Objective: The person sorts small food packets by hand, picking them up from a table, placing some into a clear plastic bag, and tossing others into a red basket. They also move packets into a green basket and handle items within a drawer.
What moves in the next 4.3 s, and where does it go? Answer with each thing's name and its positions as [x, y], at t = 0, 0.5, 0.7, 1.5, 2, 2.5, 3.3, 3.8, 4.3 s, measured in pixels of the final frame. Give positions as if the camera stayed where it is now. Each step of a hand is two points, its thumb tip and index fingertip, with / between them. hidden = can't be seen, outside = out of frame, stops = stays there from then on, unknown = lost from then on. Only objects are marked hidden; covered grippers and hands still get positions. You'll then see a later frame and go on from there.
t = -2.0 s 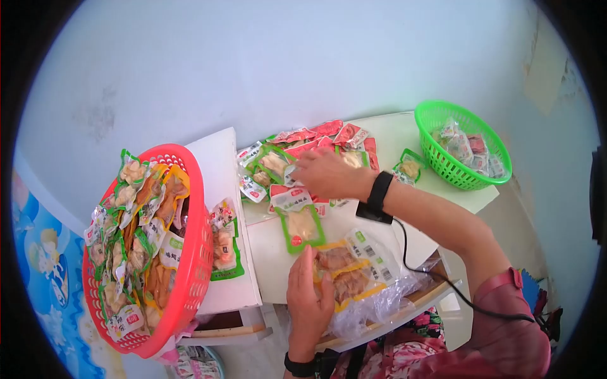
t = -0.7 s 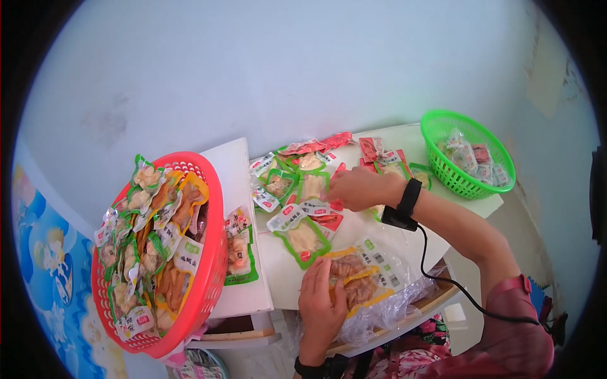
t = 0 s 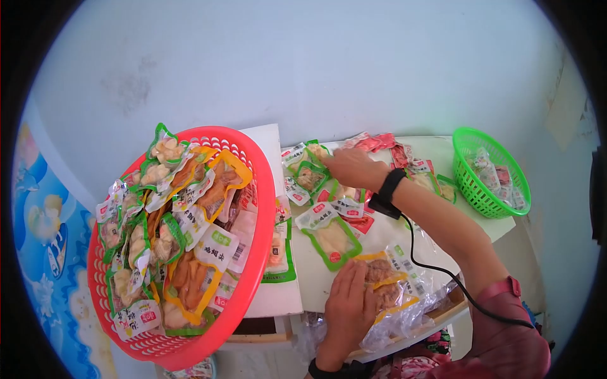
clear bag of yellow packets: [387, 281] [387, 281] [387, 281] [396, 284] [391, 284] [405, 286] [478, 233] stops
left hand: [370, 289]/[364, 264] [370, 288]/[365, 264] [370, 288]/[366, 263] [373, 287]/[371, 263] [375, 286]/[373, 264] [376, 285]/[365, 261] [371, 288]/[367, 264] [366, 289]/[364, 264] [419, 333]/[425, 318]
right hand: [340, 171]/[336, 169] [314, 173]/[315, 167] [308, 200]/[310, 189] [427, 270]/[435, 245] [421, 268]/[436, 262] [434, 268]/[442, 269] [496, 235]/[496, 242] [507, 255]/[510, 248] [463, 292]/[466, 287]

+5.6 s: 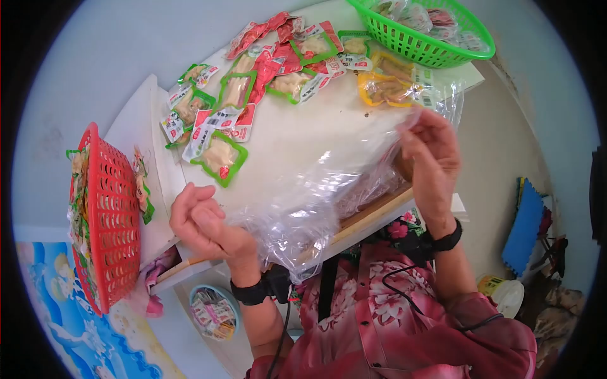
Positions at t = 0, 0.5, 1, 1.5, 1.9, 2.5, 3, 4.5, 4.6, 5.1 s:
clear zip bag: [318, 194] [345, 211] [339, 176] [308, 165] [328, 163] [285, 151] [253, 147] [276, 162] [279, 163] [281, 160]
green-edged food packet: [297, 86] [297, 86] [297, 86] [297, 86] [297, 86] [297, 86] [297, 86] [408, 129] [386, 149] [372, 176]
left hand: [211, 201]/[205, 185] [302, 251]/[300, 236] [282, 246]/[282, 230] [243, 202]/[258, 187] [277, 207]/[284, 193] [215, 189]/[200, 177] [308, 164]/[287, 153] [319, 159]/[321, 165] stops
right hand: [403, 137]/[411, 114] [401, 154]/[406, 145] [416, 127]/[417, 118] [372, 143]/[378, 118] [387, 113]/[384, 112] [352, 122]/[351, 116] [326, 105]/[319, 89] [434, 152]/[443, 147] [421, 173]/[428, 164] [404, 188]/[404, 183]

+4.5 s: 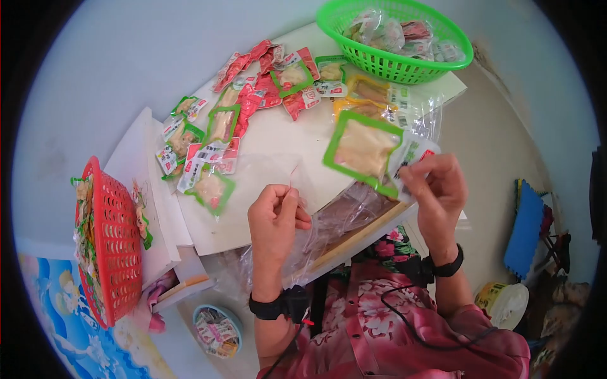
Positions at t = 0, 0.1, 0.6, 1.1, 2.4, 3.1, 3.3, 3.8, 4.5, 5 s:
green-edged food packet: [377, 154] [356, 177] [346, 202] [276, 211] [242, 220] [243, 219] [248, 218] [248, 217] [248, 219] [243, 221]
green-edged food packet: [291, 75] [291, 75] [291, 75] [291, 75] [291, 75] [282, 80] [280, 79] [275, 84] [274, 81] [319, 109]
left hand: [295, 190]/[298, 195] [298, 189]/[301, 193] [293, 190]/[298, 197] [330, 198]/[330, 199] [295, 199]/[298, 202] [299, 201]/[301, 203] [304, 201]/[303, 202] [307, 201]/[306, 203] [308, 203]/[306, 204] [302, 201]/[296, 192]
right hand: [401, 177]/[410, 171] [388, 199]/[393, 190] [375, 213]/[373, 209] [329, 209]/[315, 195] [306, 74]/[309, 64] [292, 98]/[285, 72] [288, 101]/[288, 81] [278, 105]/[283, 84] [285, 103]/[286, 100] [356, 79]/[351, 70]

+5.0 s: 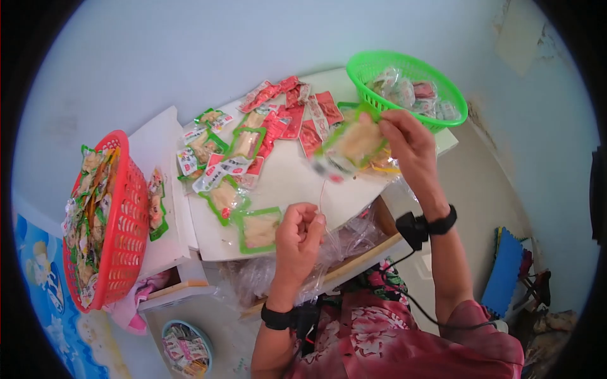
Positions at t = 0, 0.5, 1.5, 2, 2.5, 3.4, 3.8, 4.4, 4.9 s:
clear zip bag: [275, 213] [290, 208] [290, 208] [296, 209] [298, 216] [292, 207] [298, 203] [308, 199] [308, 199]
green-edged food packet: [264, 230] [281, 226] [281, 226] [284, 225] [263, 230] [282, 187] stops
green-edged food packet: [350, 144] [367, 243] [394, 206] [362, 212] [306, 216] [288, 222] [291, 217] stops
green-edged food packet: [222, 195] [222, 195] [222, 195] [222, 195] [222, 195] [222, 195] [225, 193] [203, 196] [359, 239]
left hand: [322, 218]/[317, 210] [366, 241]/[356, 225] [348, 224]/[335, 213] [346, 221]/[344, 221] [352, 219]/[352, 217] [291, 234]/[281, 220] [241, 210]/[216, 186] [212, 204]/[202, 191] [352, 248]/[364, 237]
right hand: [384, 126]/[381, 119] [375, 214]/[368, 206] [413, 210]/[405, 203] [383, 208]/[374, 204] [333, 206]/[328, 209] [319, 194]/[321, 178] [360, 205]/[356, 199] [371, 211]/[367, 205] [387, 209]/[369, 211]

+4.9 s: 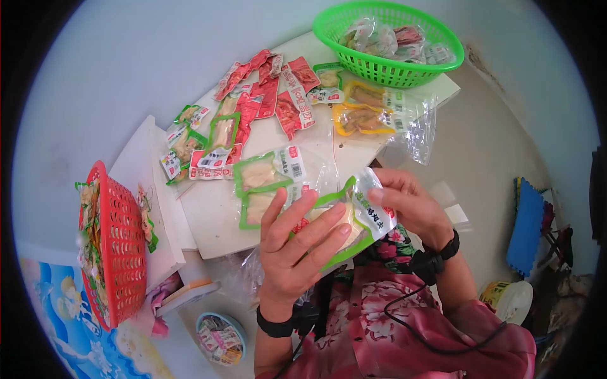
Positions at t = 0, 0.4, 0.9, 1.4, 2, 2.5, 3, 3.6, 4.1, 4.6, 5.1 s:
clear zip bag: [283, 182] [283, 182] [280, 187] [280, 193] [275, 193] [279, 186] [284, 188] [284, 188] [284, 188] [284, 188] [268, 190]
green-edged food packet: [260, 208] [260, 208] [270, 206] [244, 218] [252, 219] [260, 221] [260, 221] [260, 221] [260, 221] [260, 221] [253, 224]
green-edged food packet: [346, 220] [404, 156] [357, 173] [289, 200] [267, 203] [274, 194] [274, 194] [274, 194] [274, 194] [274, 194] [263, 196]
green-edged food packet: [220, 138] [220, 138] [220, 138] [220, 138] [220, 138] [220, 138] [221, 137] [276, 166] [391, 169] [373, 165] [331, 167]
left hand: [332, 236]/[342, 224] [315, 216]/[292, 196] [327, 206]/[326, 203] [339, 217]/[338, 209] [248, 226]/[212, 207] [223, 174]/[206, 155] [216, 162]/[211, 157] [269, 181]/[261, 167] [401, 231]/[410, 213] [329, 213]/[301, 195] [325, 205]/[323, 196]
right hand: [372, 183]/[353, 187] [431, 158]/[420, 154] [383, 167]/[375, 164] [313, 183]/[314, 191] [292, 198]/[289, 184] [351, 176]/[346, 171] [384, 183]/[379, 180] [364, 205]/[352, 151] [417, 167]/[400, 162] [391, 164]/[383, 164] [345, 162]/[342, 165]

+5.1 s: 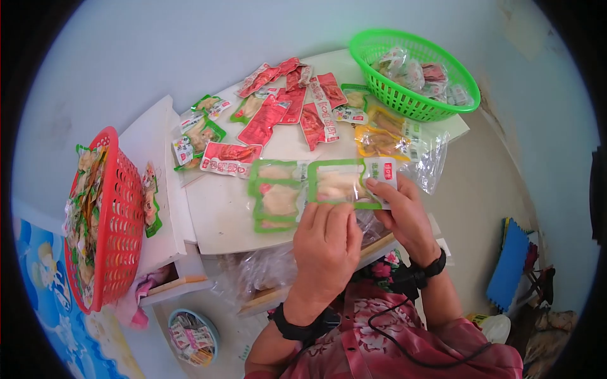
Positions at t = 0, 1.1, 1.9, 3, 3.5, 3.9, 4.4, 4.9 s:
green-edged food packet: [277, 225] [292, 226] [288, 221] hidden hidden hidden hidden hidden
green-edged food packet: [351, 183] [282, 173] [284, 175] [276, 174] [272, 176] stops
green-edged food packet: [251, 106] [251, 106] [251, 106] [251, 106] [251, 106] [251, 106] [266, 116] [265, 97]
red snack packet: [264, 120] [264, 120] [264, 120] [264, 120] [264, 120] [257, 127] [286, 133] [286, 133]
left hand: [349, 217]/[351, 208] [279, 216]/[247, 174] [285, 230]/[253, 184] [295, 239]/[293, 186] [297, 235]/[299, 195] [299, 238]/[297, 198] unknown
right hand: [370, 181]/[365, 182] [322, 181]/[323, 164] [320, 202]/[318, 191] [314, 210]/[306, 208] [297, 120]/[299, 126] [251, 110]/[235, 106] [270, 118]/[242, 115] [262, 104]/[252, 98]

